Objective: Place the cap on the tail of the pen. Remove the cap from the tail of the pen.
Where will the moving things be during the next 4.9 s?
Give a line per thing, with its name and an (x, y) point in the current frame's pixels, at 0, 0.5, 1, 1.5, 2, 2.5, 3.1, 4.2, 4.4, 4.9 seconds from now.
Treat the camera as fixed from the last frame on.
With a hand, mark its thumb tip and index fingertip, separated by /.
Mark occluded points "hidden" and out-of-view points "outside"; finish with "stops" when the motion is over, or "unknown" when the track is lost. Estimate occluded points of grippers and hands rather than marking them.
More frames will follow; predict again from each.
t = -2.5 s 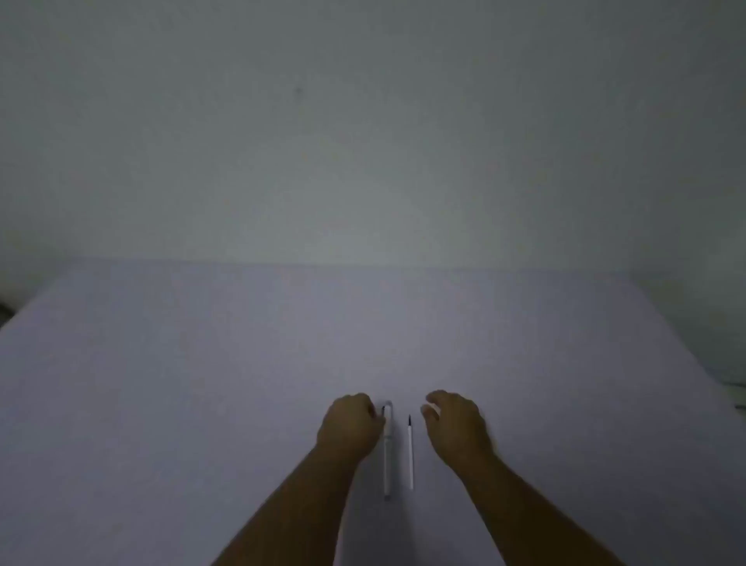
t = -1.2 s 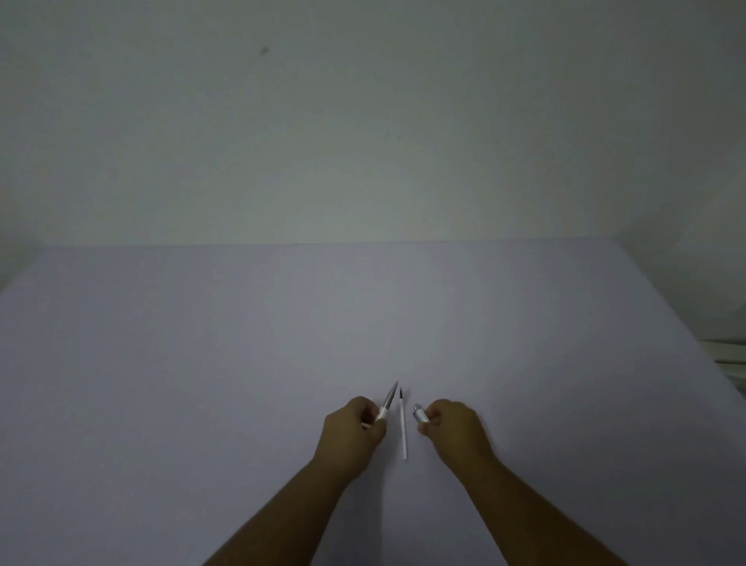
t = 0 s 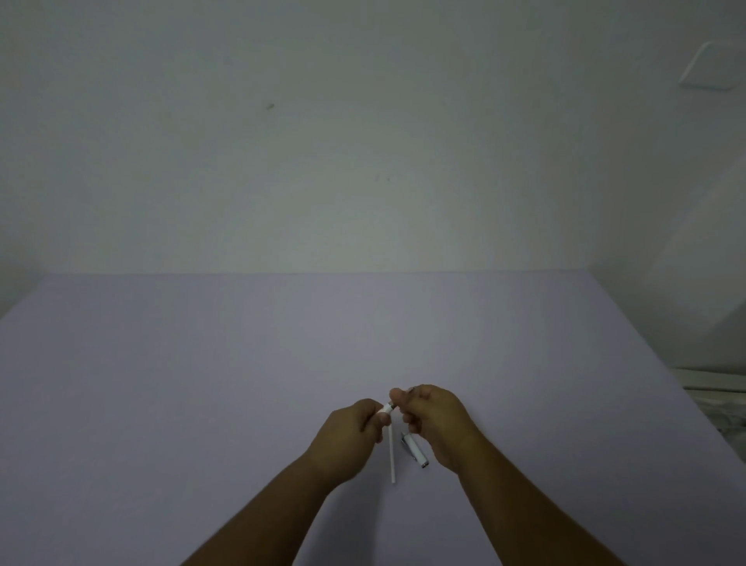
white pen barrel: (382, 412) (381, 408) (378, 409) (378, 407) (378, 408) (378, 409) (374, 406) (366, 427) (368, 428) (377, 424)
silver pen tip section: (395, 404) (397, 397) (396, 398) (393, 398) (397, 395) (394, 400) (410, 379) (423, 433) (424, 435) (421, 444)
left hand: (383, 405)/(389, 420) (381, 401)/(386, 411) (378, 403)/(380, 409) (377, 401)/(379, 406) (378, 402)/(381, 407) (378, 402)/(381, 405) (378, 402)/(385, 397) (371, 423)/(380, 422) (373, 423)/(383, 423) (381, 421)/(391, 417)
right hand: (391, 392)/(393, 406) (392, 386)/(391, 389) (391, 394)/(389, 390) (390, 388)/(389, 392) (395, 393)/(390, 382) (391, 388)/(390, 393) (402, 377)/(404, 363) (427, 438)/(426, 432) (427, 440)/(426, 435) (405, 406)/(398, 406)

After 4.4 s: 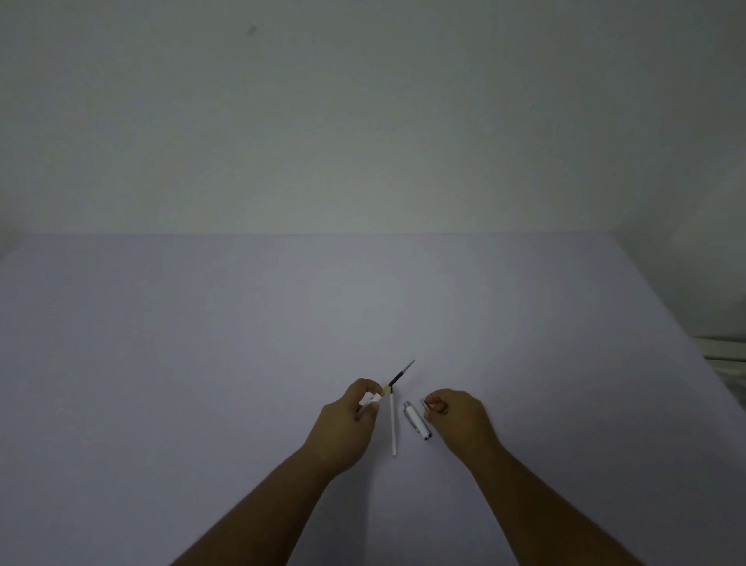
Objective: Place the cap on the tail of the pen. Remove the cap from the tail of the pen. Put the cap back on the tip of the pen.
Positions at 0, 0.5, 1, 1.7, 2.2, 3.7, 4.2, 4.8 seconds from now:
white pen barrel: (367, 400) (377, 396) (368, 395) (359, 396) (347, 403) (370, 400) (363, 409) (361, 411)
silver pen tip section: (427, 406) (424, 416) (424, 416) (424, 416) (424, 416) (424, 416) (423, 417) (412, 391)
clear refill with black and yellow bands: (389, 386) (401, 387) (445, 416) (432, 429) (432, 429) (432, 429) (432, 429) hidden
white refill with black tip: (393, 421) (393, 421) (393, 421) (393, 421) (385, 416) (384, 388) (375, 394) (373, 395)
left hand: (373, 396)/(383, 396) (382, 394)/(393, 390) (369, 396)/(376, 394) (360, 393)/(365, 390) (350, 399)/(355, 389) (381, 395)/(390, 384) (374, 404)/(381, 393) (371, 406)/(378, 394)
right hand: (430, 411)/(429, 405) (407, 378)/(400, 379) (438, 400)/(446, 412) (422, 393)/(429, 402) (392, 414)/(393, 415) (407, 356)/(408, 368) (421, 402)/(430, 406) (412, 391)/(417, 398)

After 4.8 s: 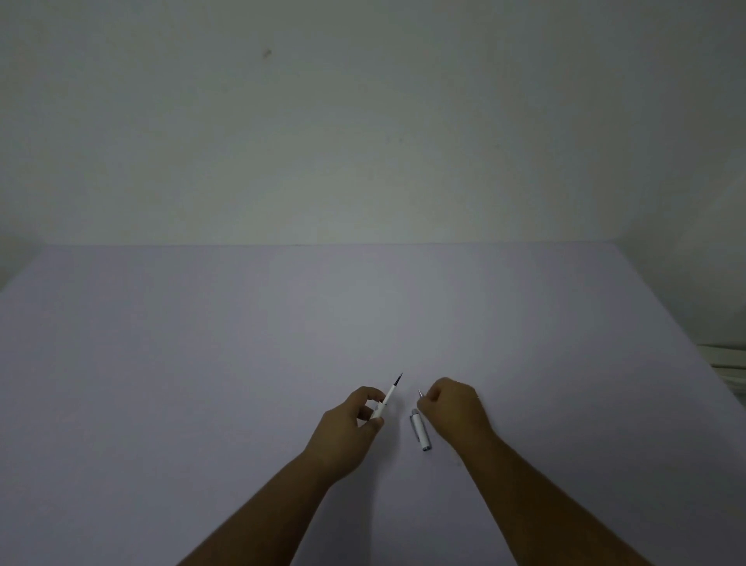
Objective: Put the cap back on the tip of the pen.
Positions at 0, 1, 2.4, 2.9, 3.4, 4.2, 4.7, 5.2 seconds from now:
white pen barrel: (373, 418) (386, 406) (390, 407) (393, 409) (390, 406) (393, 407) (392, 405) (383, 403)
silver pen tip section: (422, 398) (401, 384) (406, 386) (409, 394) (407, 388) (409, 392) (408, 392) (396, 375)
left hand: (382, 413)/(389, 400) (391, 405)/(388, 401) (395, 410)/(394, 405) (398, 411)/(397, 406) (395, 410)/(393, 402) (400, 414)/(395, 406) (395, 404)/(389, 400) (392, 408)/(387, 397)
right hand: (422, 398)/(427, 405) (399, 376)/(395, 372) (399, 376)/(398, 380) (393, 374)/(409, 396) (400, 377)/(398, 381) (397, 373)/(405, 391) (394, 368)/(406, 390) (426, 366)/(429, 382)

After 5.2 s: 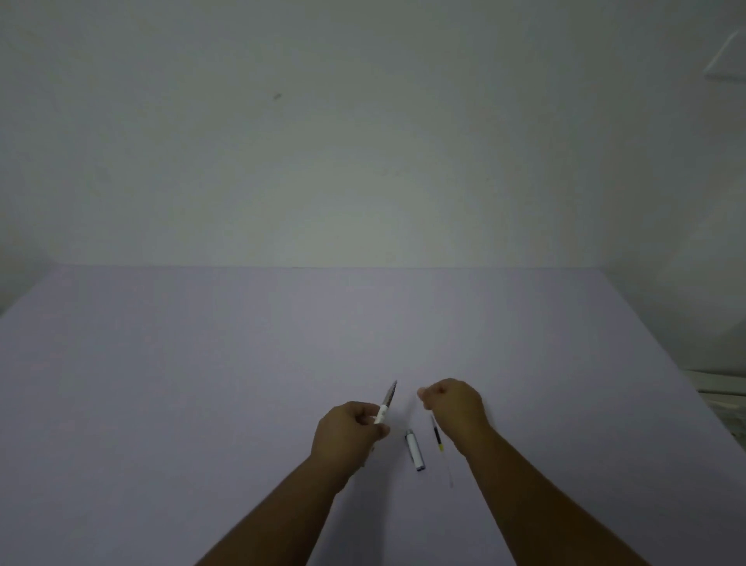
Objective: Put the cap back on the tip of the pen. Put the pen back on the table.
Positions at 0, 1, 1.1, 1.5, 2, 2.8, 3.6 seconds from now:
white pen barrel: (378, 421) (379, 437) (380, 439) (384, 437) (387, 437) (379, 460) (398, 450)
white pen cap with clip: (415, 450) (409, 367) (412, 369) (404, 384) (402, 387) (386, 409) (404, 414)
left hand: (386, 426)/(382, 415) (393, 429)/(389, 424) (394, 430)/(389, 426) (399, 427)/(396, 423) (398, 426)/(397, 423) (392, 443)/(386, 441) (402, 443)/(398, 438)
right hand: (420, 386)/(423, 402) (411, 352)/(408, 354) (414, 353)/(412, 353) (404, 368)/(401, 370) (399, 371)/(396, 375) (448, 398)/(447, 406) (433, 445)/(434, 448)

